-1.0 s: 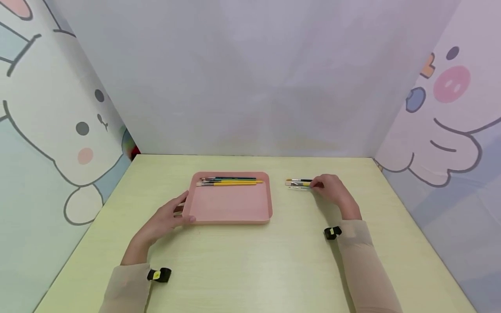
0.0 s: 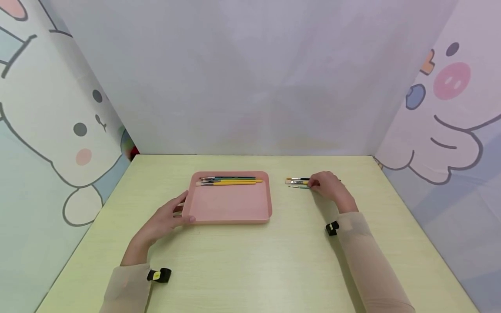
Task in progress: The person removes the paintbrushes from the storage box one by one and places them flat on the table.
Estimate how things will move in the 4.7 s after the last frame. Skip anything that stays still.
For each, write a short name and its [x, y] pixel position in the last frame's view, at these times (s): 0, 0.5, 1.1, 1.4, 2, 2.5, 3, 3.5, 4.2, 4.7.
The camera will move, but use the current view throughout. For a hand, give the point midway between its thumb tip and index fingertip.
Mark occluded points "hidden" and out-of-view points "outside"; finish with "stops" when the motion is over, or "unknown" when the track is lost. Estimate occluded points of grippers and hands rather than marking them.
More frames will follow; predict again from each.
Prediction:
right hand: [313, 189] [305, 180] [261, 173] [246, 174] [230, 181] [223, 183] [220, 186] [219, 188] [219, 191] [224, 188]

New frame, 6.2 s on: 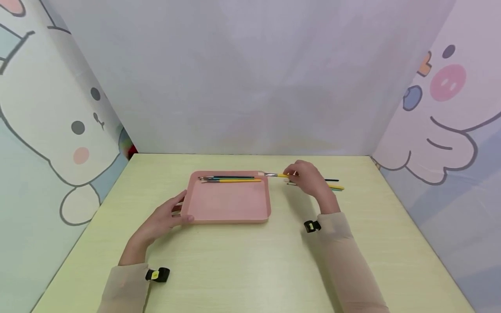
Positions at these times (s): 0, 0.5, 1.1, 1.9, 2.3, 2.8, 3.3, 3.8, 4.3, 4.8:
yellow paintbrush: [289, 177] [307, 182] [314, 185] [315, 189] stops
right hand: [287, 178] [305, 184] [313, 185] [314, 190] [315, 190] [314, 185] [303, 176] [270, 167] [240, 165] [225, 170]

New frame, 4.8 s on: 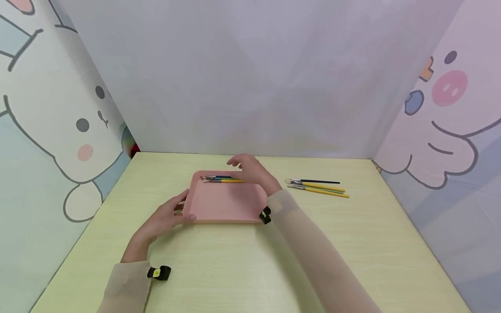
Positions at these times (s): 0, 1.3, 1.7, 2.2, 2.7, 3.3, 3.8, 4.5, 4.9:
yellow flat paintbrush: [233, 181] [231, 182] [231, 183] [232, 191] [231, 187] [244, 171] [283, 169] [311, 181] [315, 185]
right hand: [227, 170] [227, 187] [225, 187] [227, 192] [228, 185] [240, 174] [279, 172] [308, 183] [312, 185]

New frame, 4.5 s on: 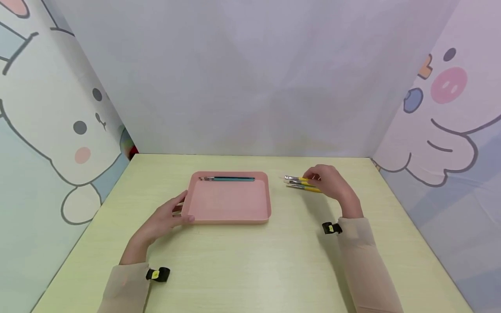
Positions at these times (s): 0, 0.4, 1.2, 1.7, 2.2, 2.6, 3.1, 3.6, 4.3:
yellow flat paintbrush: [310, 181] [314, 185] [318, 191] stops
right hand: [308, 182] [311, 185] [318, 193] [316, 194] [317, 191] [311, 186] [289, 177] [254, 169] [227, 185]

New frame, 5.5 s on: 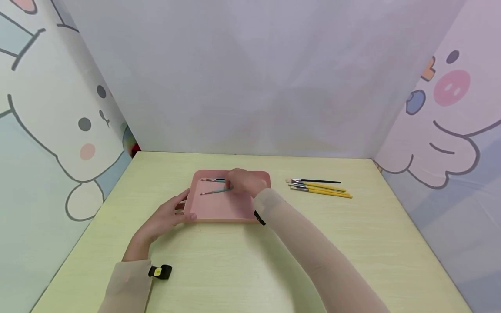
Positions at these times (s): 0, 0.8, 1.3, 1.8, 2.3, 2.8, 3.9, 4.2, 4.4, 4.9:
teal fine-tip paintbrush: [228, 190] [228, 193] [234, 181] [252, 175] [280, 174] [302, 184] [321, 195] stops
right hand: [229, 191] [227, 191] [234, 182] [253, 175] [280, 176] [304, 185] [321, 197] [321, 197] [322, 196] [308, 186]

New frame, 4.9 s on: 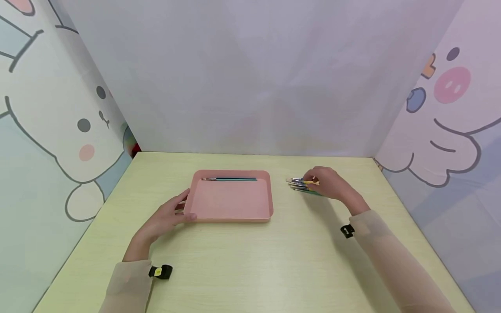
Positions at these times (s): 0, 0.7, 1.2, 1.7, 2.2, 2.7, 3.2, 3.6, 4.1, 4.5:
teal paintbrush: [229, 180] [229, 180] [229, 180] [229, 180] [229, 180] [229, 180] [227, 181] [227, 187] [228, 191] [228, 185]
right hand: [308, 185] [276, 173] [248, 170] [229, 172] [226, 180] [227, 185] [226, 186] [223, 189] [226, 190] [225, 185]

